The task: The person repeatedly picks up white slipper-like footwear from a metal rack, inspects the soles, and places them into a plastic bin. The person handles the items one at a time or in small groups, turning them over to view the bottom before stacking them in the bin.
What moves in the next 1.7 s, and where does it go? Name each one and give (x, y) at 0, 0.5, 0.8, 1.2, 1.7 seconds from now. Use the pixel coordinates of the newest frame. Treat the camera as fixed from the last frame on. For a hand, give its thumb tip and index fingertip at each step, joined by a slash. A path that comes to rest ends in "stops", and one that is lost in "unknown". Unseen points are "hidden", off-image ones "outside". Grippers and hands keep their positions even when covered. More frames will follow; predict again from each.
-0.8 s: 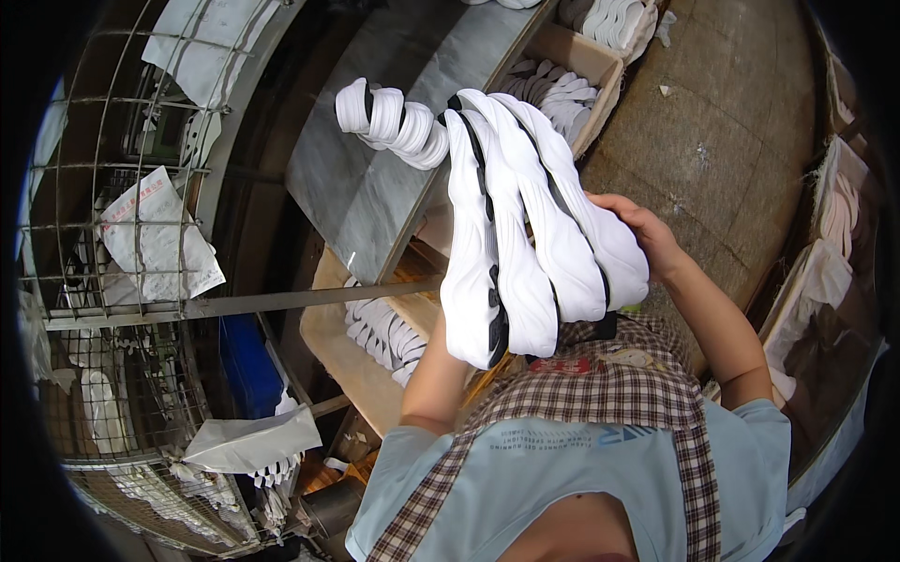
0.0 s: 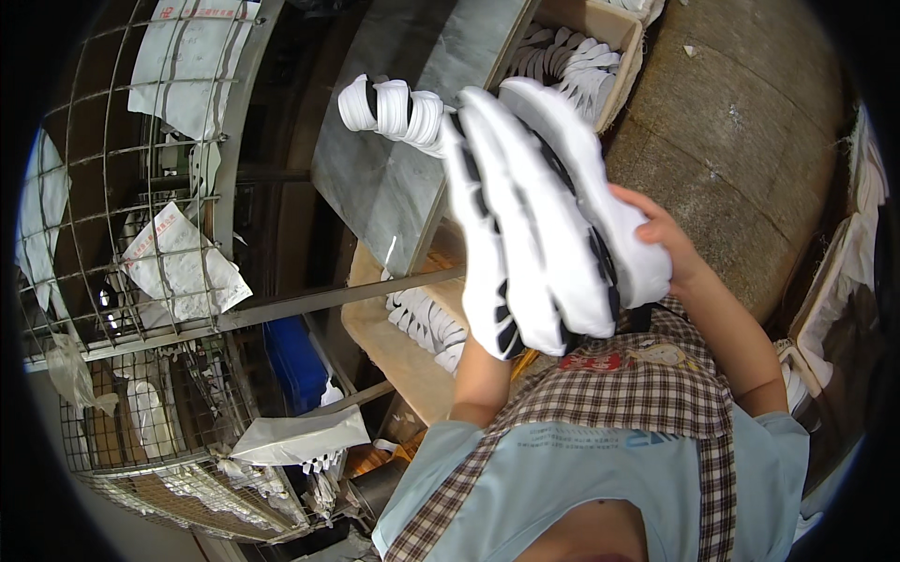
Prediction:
pair of white shoe soles with black tread: (503, 232) (471, 251) (543, 223) (457, 238) (474, 261)
pair of white shoe soles with black tread: (584, 211) (628, 176) (614, 216) (615, 192) (538, 228)
left hand: (492, 225)/(541, 202) (446, 232)/(521, 178) (518, 210)/(545, 182) (466, 226)/(485, 233) (458, 261)/(444, 233)
right hand: (646, 224)/(606, 184) (688, 209)/(637, 196) (653, 234)/(612, 201) (672, 224)/(624, 210) (579, 227)/(541, 238)

